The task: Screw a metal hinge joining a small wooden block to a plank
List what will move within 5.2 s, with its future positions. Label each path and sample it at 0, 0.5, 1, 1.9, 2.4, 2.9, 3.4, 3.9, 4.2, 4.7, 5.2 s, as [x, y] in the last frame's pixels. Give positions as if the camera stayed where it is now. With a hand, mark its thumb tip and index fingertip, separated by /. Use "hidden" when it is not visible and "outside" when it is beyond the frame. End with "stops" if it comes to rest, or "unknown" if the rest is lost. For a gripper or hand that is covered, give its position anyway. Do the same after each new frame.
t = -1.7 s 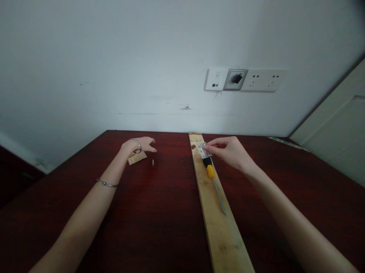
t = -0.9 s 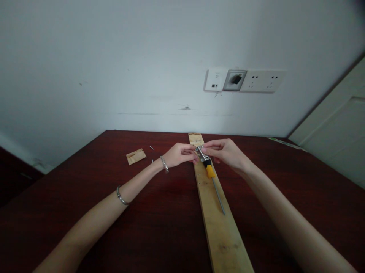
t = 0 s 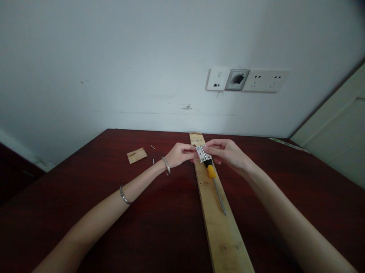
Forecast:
left hand: [201, 157]/[200, 156] [198, 156]/[197, 159] [201, 156]/[199, 160] [199, 155]/[197, 160] [199, 157]/[196, 162] [201, 156]/[201, 156] [199, 156]/[200, 148] [194, 157]/[193, 154] [198, 169]/[199, 163] [201, 164]/[198, 162] [203, 161]/[196, 151]

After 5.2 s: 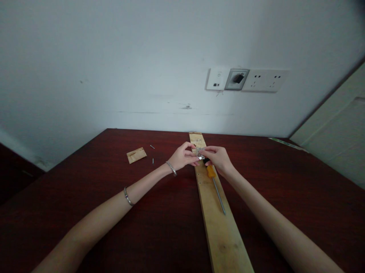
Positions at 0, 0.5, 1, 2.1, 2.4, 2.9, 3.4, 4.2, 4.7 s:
metal hinge: [201, 155] [200, 155] [190, 157] [169, 145] [169, 144] [163, 143] [121, 158] [114, 179] [114, 181]
yellow and black screwdriver: [213, 178] [213, 178] [213, 178] [213, 178] [213, 178] [213, 178] [213, 178] [211, 185] [186, 185]
small silver screw: hidden hidden [161, 139] [151, 151] stops
left hand: [202, 160]/[195, 150] [199, 157]/[199, 156] [161, 139]/[162, 139] [155, 148]/[155, 148] [171, 140]/[171, 138] [164, 143]/[165, 140] [122, 159]/[124, 156] [121, 178]/[119, 173] [145, 162]/[145, 164]
right hand: [198, 151]/[201, 151] [195, 152]/[198, 153] [190, 156]/[190, 154] [168, 141]/[169, 140] [170, 140]/[169, 141] [183, 146]/[182, 146] [206, 156]/[209, 157] [203, 161]/[205, 155] [186, 154]/[187, 147]

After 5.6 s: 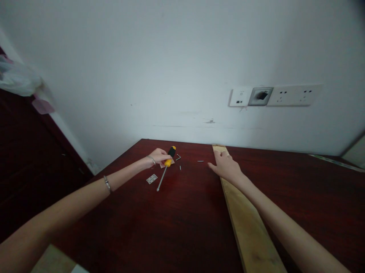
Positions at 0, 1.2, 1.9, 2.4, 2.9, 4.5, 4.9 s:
yellow and black screwdriver: [167, 166] hidden [143, 168] stops
long wooden plank: [237, 200] [255, 188] [246, 165] [220, 158] [187, 147] hidden [153, 148]
right hand: [208, 163]/[214, 154] [228, 166]/[236, 150] [220, 170]/[207, 148] [214, 167]/[205, 149] [222, 178]/[218, 177] [218, 170]/[216, 168] [214, 164]/[210, 162]

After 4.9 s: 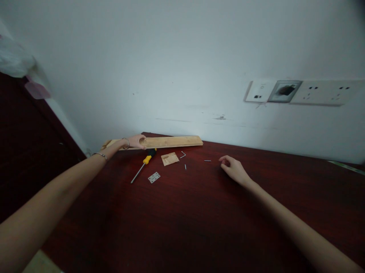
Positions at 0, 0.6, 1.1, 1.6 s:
left hand: [145, 147]/[146, 140] [143, 148]/[143, 143] [140, 151]/[141, 147] [136, 154]/[135, 151]
right hand: [223, 165]/[219, 163] [165, 165]/[161, 159] [139, 163]/[143, 161] [139, 171]/[142, 167]

